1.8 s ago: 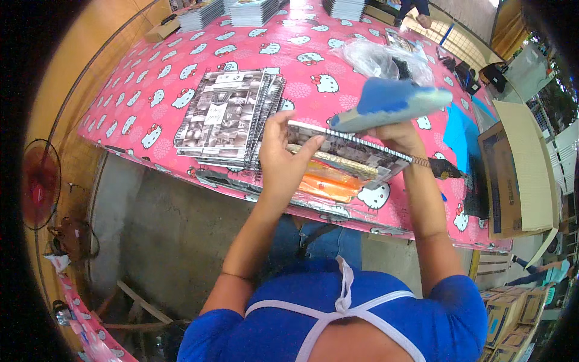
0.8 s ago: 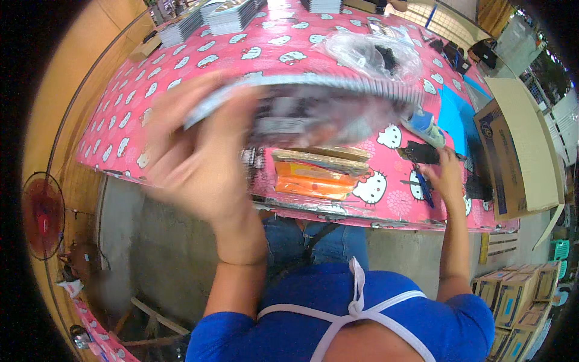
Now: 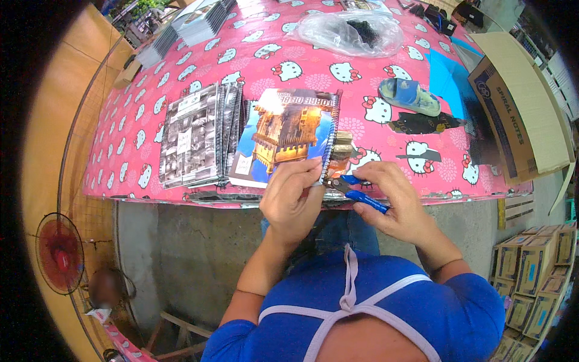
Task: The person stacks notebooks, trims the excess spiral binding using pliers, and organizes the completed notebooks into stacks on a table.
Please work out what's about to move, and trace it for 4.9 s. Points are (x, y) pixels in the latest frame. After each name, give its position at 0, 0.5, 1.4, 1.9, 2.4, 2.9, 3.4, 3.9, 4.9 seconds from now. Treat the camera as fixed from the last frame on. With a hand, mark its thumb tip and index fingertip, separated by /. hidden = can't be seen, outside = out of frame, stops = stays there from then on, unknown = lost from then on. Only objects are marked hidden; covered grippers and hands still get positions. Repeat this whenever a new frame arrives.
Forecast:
single spiral notebook: (286, 138) (209, 96) hidden hidden hidden hidden hidden hidden hidden
blue-handled pliers: (351, 189) (429, 143) (437, 158) stops
orange and cardboard notebook stand: (342, 156) (342, 156) (442, 53) (439, 66) stops
stack of black-and-white spiral notebooks: (201, 136) (201, 136) (201, 136) (201, 136) (216, 150) (340, 147) (428, 169) (417, 154) (406, 178)
left hand: (318, 175)/(316, 171) (128, 114)/(115, 120) (170, 103)/(156, 99) (173, 114)/(199, 122) (182, 140)/(189, 130) (268, 173)/(289, 116) (363, 166)/(400, 140) (342, 160)/(389, 134) (349, 189)/(371, 180)
right hand: (359, 206)/(360, 173) (424, 152)/(432, 136) (446, 57)/(463, 53) (276, 129)/(277, 119) (239, 111)/(231, 121) (384, 185)/(407, 117) (404, 233)/(481, 198) (373, 233)/(456, 194) (364, 246)/(392, 212)

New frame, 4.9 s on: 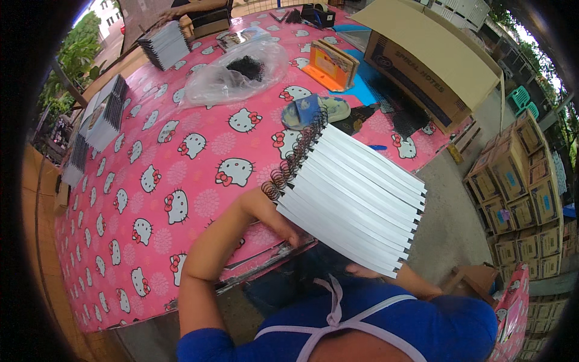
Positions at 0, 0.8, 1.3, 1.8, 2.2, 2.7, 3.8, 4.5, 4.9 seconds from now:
blue-handled pliers: (377, 148) (377, 148) (377, 148) (377, 148) (377, 148) (360, 157) (200, 249) stops
stack of black-and-white spiral notebooks: (346, 197) (341, 192) (353, 191) (223, 200) (154, 243) stops
left hand: (298, 237)/(314, 218) (296, 230)/(314, 213) (302, 226)/(319, 201) (173, 158)/(199, 154) (122, 216)/(139, 216) (124, 223)/(112, 224) (188, 279)/(177, 281) stops
right hand: (342, 271)/(350, 231) (415, 280)/(405, 182) (351, 275)/(367, 220) (266, 184)/(275, 147) (152, 214)/(155, 208) (345, 166)/(350, 129) (210, 264)/(192, 240) (204, 269)/(212, 236) (209, 268)/(203, 234)

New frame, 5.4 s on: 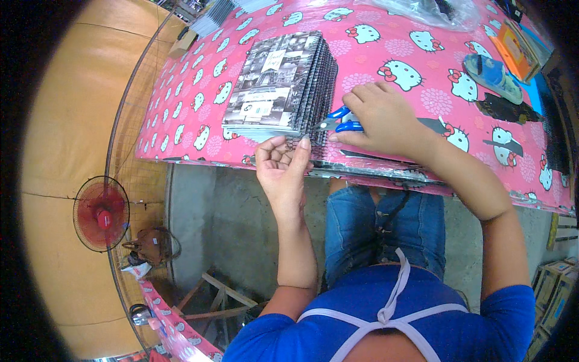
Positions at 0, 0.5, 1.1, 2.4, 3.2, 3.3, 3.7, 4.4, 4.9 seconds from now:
blue-handled pliers: (341, 121) (342, 124) (337, 133) (340, 133) (344, 132) (346, 132) (342, 139) (354, 132) (343, 140)
bunch of black coil clippings: hidden hidden (298, 150) (302, 154) (307, 155) (307, 154) (303, 157) (308, 160) (311, 159)
left hand: (302, 141)/(283, 138) (305, 142)/(288, 138) (308, 143)/(290, 139) (316, 147)/(298, 144) (319, 148)/(300, 144) (320, 147)/(301, 144) (317, 148)/(305, 146) (322, 153)/(310, 152) (328, 151)/(312, 150)
right hand: (335, 138)/(352, 106) (336, 139)/(353, 107) (335, 148)/(356, 125) (342, 149)/(353, 121) (349, 147)/(353, 115) (349, 147)/(353, 115) (345, 153)/(363, 133) (356, 147)/(367, 122) (347, 153)/(363, 132)

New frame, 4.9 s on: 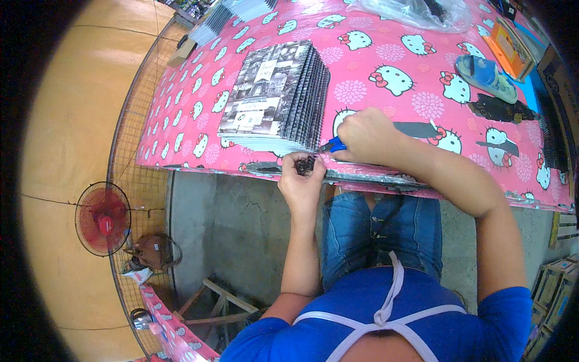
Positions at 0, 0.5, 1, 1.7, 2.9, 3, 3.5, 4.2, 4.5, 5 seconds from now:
blue-handled pliers: (333, 146) (414, 80) (404, 83) (393, 106) (324, 140) (322, 141) (324, 134) (334, 130) (336, 132) (338, 143)
left hand: (320, 157)/(305, 157) (406, 111)/(403, 104) outside (329, 88)/(306, 41) (314, 94)/(315, 60) (312, 94)/(314, 60) (309, 93)/(312, 61) (311, 105)/(318, 81) (328, 105)/(313, 96) (327, 105)/(312, 98)
right hand: (339, 158)/(355, 137) (412, 59)/(394, 84) (401, 57)/(385, 83) (389, 90)/(378, 102) (309, 124)/(321, 147) (311, 132)/(321, 138) (327, 147)/(323, 121) (328, 145)/(332, 129) (333, 147)/(336, 130) (325, 137)/(341, 143)

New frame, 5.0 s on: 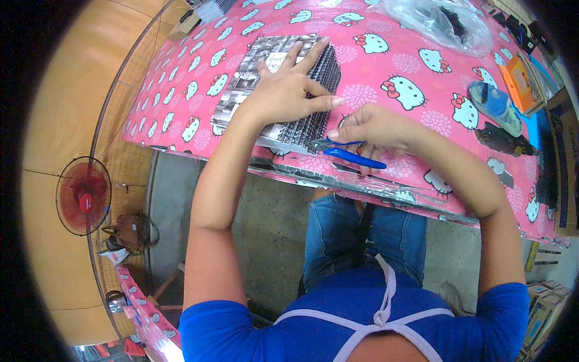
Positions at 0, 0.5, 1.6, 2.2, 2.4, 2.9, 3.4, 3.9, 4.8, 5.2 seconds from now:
blue-handled pliers: (344, 150) (343, 141) (344, 142) (342, 144) (350, 152) (342, 146) (343, 146) (353, 149) (356, 153) (428, 112)
left hand: (339, 109)/(322, 97) (340, 107)/(323, 96) (338, 108)/(322, 97) (336, 106)/(323, 96) (336, 105)/(322, 96) (337, 105)/(320, 98) (337, 107)/(320, 97) (336, 106)/(318, 98) (339, 101)/(328, 89) (181, 83)/(211, 83)
right hand: (332, 143)/(346, 150) (345, 157)/(346, 129) (335, 149)/(346, 143) (339, 157)/(346, 138) (332, 150)/(351, 149) (344, 160)/(345, 136) (345, 160)/(350, 137) (338, 153)/(351, 148) (339, 157)/(355, 147) (412, 129)/(424, 97)

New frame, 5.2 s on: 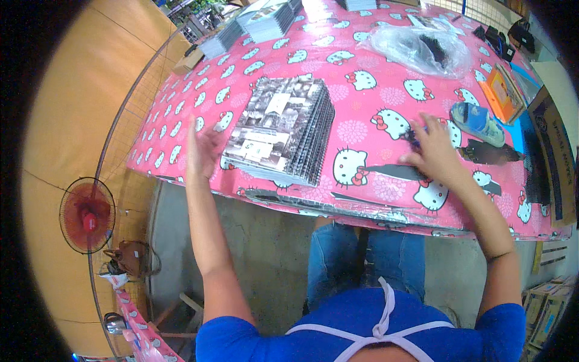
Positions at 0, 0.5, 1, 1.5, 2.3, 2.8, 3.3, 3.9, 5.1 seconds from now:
blue-handled pliers: (413, 139) (419, 139) (419, 139) (419, 139) (401, 134) (350, 146) (349, 150) (346, 150) (357, 154)
stack of black-and-white spiral notebooks: (280, 130) (285, 133) (286, 129) (291, 117) (304, 111) stops
left hand: (195, 118)/(221, 119) (241, 148)/(270, 135) (210, 132)/(228, 125) (228, 162)/(254, 156) (328, 171)/(301, 160) (324, 161)/(311, 156) (320, 159)/(310, 159) (314, 159)/(303, 154) (321, 165)/(304, 160)
right hand: (400, 156)/(410, 125) (329, 90)/(307, 122) (365, 113)/(353, 124) (348, 75)/(336, 87) (400, 147)/(405, 129) (343, 165)/(349, 135) (340, 164)/(369, 153) (341, 166)/(363, 146) (348, 167)/(367, 144)

